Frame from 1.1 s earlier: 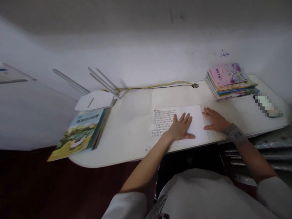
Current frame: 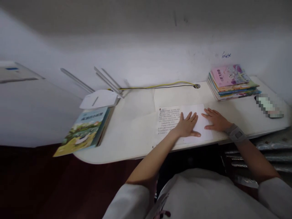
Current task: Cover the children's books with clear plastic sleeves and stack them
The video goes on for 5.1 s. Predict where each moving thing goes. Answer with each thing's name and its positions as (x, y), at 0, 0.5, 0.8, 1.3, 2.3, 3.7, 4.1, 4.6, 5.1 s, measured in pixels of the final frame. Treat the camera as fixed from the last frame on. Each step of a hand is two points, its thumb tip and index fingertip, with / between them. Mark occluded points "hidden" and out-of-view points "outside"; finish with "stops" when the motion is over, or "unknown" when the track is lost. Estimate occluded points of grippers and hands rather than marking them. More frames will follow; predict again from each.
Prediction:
green picture book: (182, 125) (183, 126) (184, 125) (185, 125) (186, 125) stops
clear plastic sleeve: (205, 123) (205, 123) (205, 123) (205, 123) (205, 123) (193, 124) (191, 124) (187, 124) (188, 124)
left hand: (202, 136)/(199, 117) (207, 137)/(205, 116) (203, 122)/(197, 109) (186, 110)/(182, 104) (201, 130)/(199, 117) (162, 121)/(162, 112) (166, 128)/(162, 114) (164, 130)/(161, 117) (163, 130)/(161, 118)

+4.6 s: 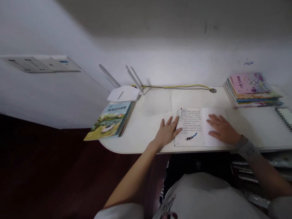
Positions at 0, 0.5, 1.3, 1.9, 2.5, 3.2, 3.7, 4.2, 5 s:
green picture book: (202, 127) (203, 127) (206, 127) (206, 126) (225, 126) (224, 124) (221, 121) (221, 123) (215, 124)
clear plastic sleeve: (203, 127) (204, 127) (203, 127) (203, 126) (196, 123) (194, 125) (194, 126) (194, 123) (189, 119)
left hand: (181, 130)/(179, 117) (179, 130)/(178, 117) (180, 128)/(182, 122) (181, 123)/(175, 111) (182, 123)/(181, 113) (215, 135)/(209, 124) (215, 135)/(209, 124) (195, 126)/(194, 117) (195, 125)/(193, 118)
right hand: (210, 133)/(206, 122) (197, 136)/(196, 122) (202, 135)/(200, 122) (202, 134)/(200, 122) (239, 121)/(233, 116) (246, 119)/(234, 115) (231, 112)/(224, 100) (202, 122)/(198, 113) (199, 111)/(199, 101)

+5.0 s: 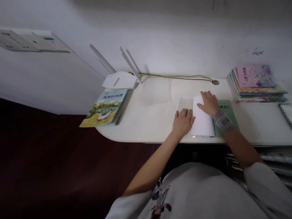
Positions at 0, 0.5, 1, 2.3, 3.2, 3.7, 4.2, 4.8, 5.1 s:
green picture book: (214, 117) (215, 118) (215, 119) (213, 118) (211, 119) (209, 119) (208, 120) (196, 116) (199, 116)
clear plastic sleeve: (188, 111) (188, 111) (188, 111) (187, 112) (188, 114) (189, 116) (187, 119) (186, 129) (196, 134)
left hand: (194, 118)/(192, 110) (195, 118)/(189, 108) (196, 118)/(188, 108) (195, 119)/(189, 108) (194, 119)/(190, 109) (182, 117)/(185, 105) (169, 118)/(173, 108) (169, 139)/(172, 137) (169, 150)/(176, 138)
right hand: (199, 103)/(200, 93) (199, 105)/(201, 99) (199, 106)/(201, 102) (197, 119)/(199, 107) (196, 116)/(196, 107) (195, 114)/(194, 105) (194, 124)/(200, 111) (194, 123)/(190, 116) (214, 128)/(210, 125)

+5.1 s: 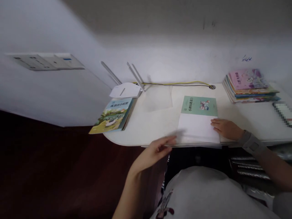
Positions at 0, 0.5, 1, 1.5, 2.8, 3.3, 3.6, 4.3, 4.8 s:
green picture book: (199, 118) (199, 117) (198, 110) (197, 110) (202, 114) (204, 113) (204, 114) (204, 114) (202, 114)
clear plastic sleeve: (197, 135) (199, 134) (197, 105) (197, 108) (201, 110) (204, 111) (204, 113) (204, 113) (201, 114)
left hand: (172, 149)/(178, 138) (179, 144)/(180, 145) (184, 106)/(177, 97) (197, 109)/(192, 101) (185, 103)/(186, 102) (196, 105)/(193, 99) (205, 111)/(198, 104) (197, 109)/(194, 104) (200, 110)/(197, 104)
right hand: (214, 128)/(210, 126) (216, 149)/(212, 135) (218, 95)/(217, 92) (197, 108)/(198, 101) (214, 101)/(213, 99) (215, 102)/(214, 99) (217, 100)/(216, 96) (209, 108)/(209, 104) (205, 110)/(204, 103)

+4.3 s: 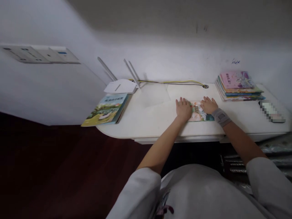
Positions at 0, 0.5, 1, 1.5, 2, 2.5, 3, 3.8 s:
green picture book: (196, 111) (193, 109) (193, 109) (193, 106) (193, 103) (193, 109) stops
clear plastic sleeve: (196, 109) (193, 109) (193, 108) (193, 104) (193, 102) (193, 108) (194, 110) (194, 110)
left hand: (190, 106)/(187, 101) (193, 106)/(190, 101) (181, 106)/(176, 103) (180, 100)/(180, 94) (179, 99)/(178, 100) (179, 103)/(177, 102) (197, 106)/(194, 101) (186, 103)/(183, 102)
right hand: (201, 105)/(201, 101) (197, 107)/(197, 101) (200, 106)/(200, 101) (200, 102)/(199, 99) (204, 97)/(201, 99) (203, 99)/(209, 104) (205, 100)/(210, 106) (202, 110)/(204, 102)

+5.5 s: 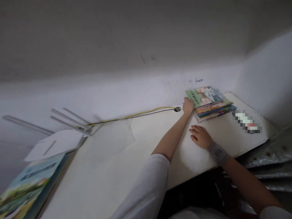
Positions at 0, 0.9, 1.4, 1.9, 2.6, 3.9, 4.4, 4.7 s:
clear plastic sleeve: (114, 137) (114, 137) (113, 142) (141, 147) (151, 145) (160, 142) stops
blue picture book: (30, 187) (30, 187) (30, 187) (30, 187) (30, 187) (143, 159) (143, 161) (138, 161)
left hand: (191, 100)/(189, 99) (136, 128)/(131, 123) (109, 158)/(100, 157) (136, 158)/(139, 145) (85, 164)/(75, 156) (124, 163)/(127, 159) (125, 167)/(129, 161) (119, 171)/(121, 154)
right hand: (192, 136)/(189, 131) (194, 137)/(191, 132) (195, 137)/(192, 131) (191, 137)/(190, 131) (156, 184)/(152, 169) (180, 164)/(178, 152) (156, 181)/(157, 161) (156, 180)/(156, 162)

